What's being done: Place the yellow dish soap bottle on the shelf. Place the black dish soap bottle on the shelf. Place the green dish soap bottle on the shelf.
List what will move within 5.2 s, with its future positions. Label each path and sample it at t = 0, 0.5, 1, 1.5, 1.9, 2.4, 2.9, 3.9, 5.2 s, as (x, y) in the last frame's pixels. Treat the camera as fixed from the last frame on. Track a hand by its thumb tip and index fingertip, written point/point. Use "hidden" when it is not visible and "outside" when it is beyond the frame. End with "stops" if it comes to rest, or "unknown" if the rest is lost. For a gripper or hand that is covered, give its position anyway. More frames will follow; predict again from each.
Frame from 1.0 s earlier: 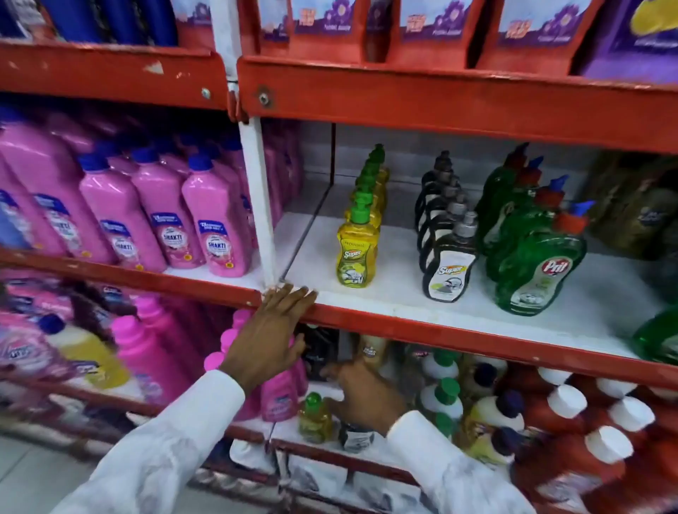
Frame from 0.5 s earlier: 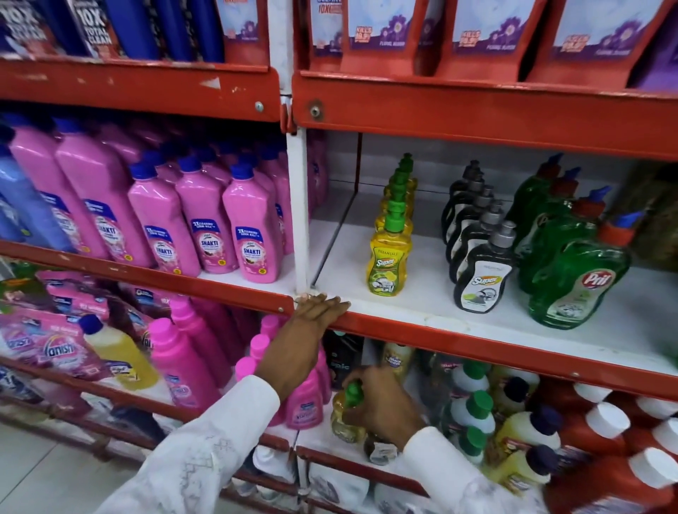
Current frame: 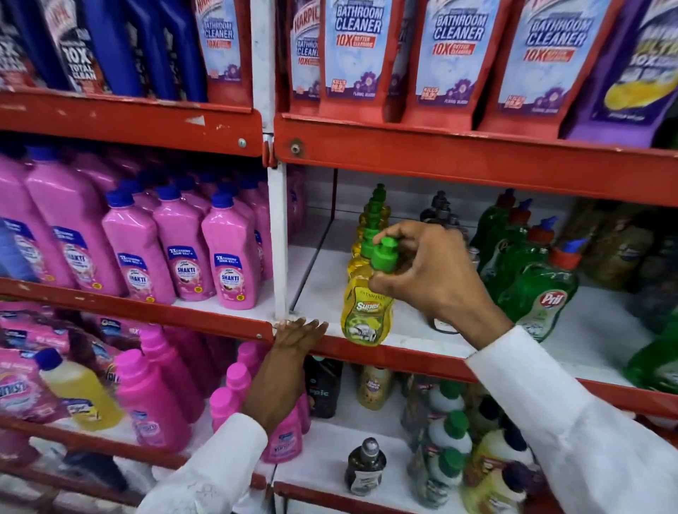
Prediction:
black dish soap bottle with grey cap: (366, 468) (366, 468) (366, 468) (370, 468) (427, 418) (471, 319) (463, 315) stops
green Pril dish soap bottle: (657, 360) (657, 360) (657, 360) (657, 360) (657, 360) (657, 360) (657, 360) (676, 321) (569, 322)
left hand: (284, 371)/(323, 322) (296, 376)/(324, 321) (356, 388)/(375, 350) (372, 381)/(387, 342) (374, 377)/(384, 344) (389, 381)/(388, 345) (428, 395)/(420, 348) (430, 392)/(427, 352) (548, 362)/(528, 321)
right hand: (373, 282)/(374, 249) (356, 286)/(355, 255) (412, 383)/(407, 379) (369, 461)/(359, 445) (429, 415)/(426, 383) (469, 306)/(472, 277) (474, 303)/(482, 260) (603, 329)/(677, 334) (557, 361)/(561, 335)

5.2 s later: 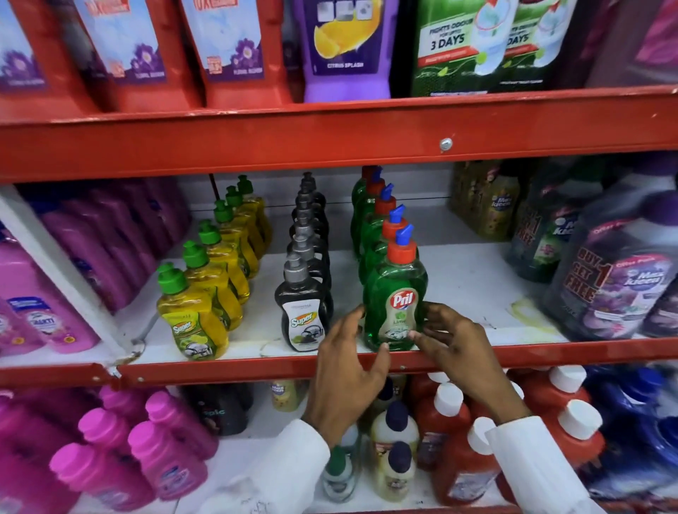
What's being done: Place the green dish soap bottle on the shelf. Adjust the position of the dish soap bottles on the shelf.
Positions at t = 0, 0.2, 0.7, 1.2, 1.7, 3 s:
left hand: (387, 344)/(369, 302) (381, 335)/(370, 308) (373, 340)/(368, 309) (298, 336)/(284, 308) (299, 336)/(295, 314) (188, 348)/(180, 320)
right hand: (409, 337)/(413, 308) (409, 336)/(413, 310) (410, 333)/(429, 303) (321, 335)/(320, 311) (322, 336)/(324, 316) (214, 346)/(222, 327)

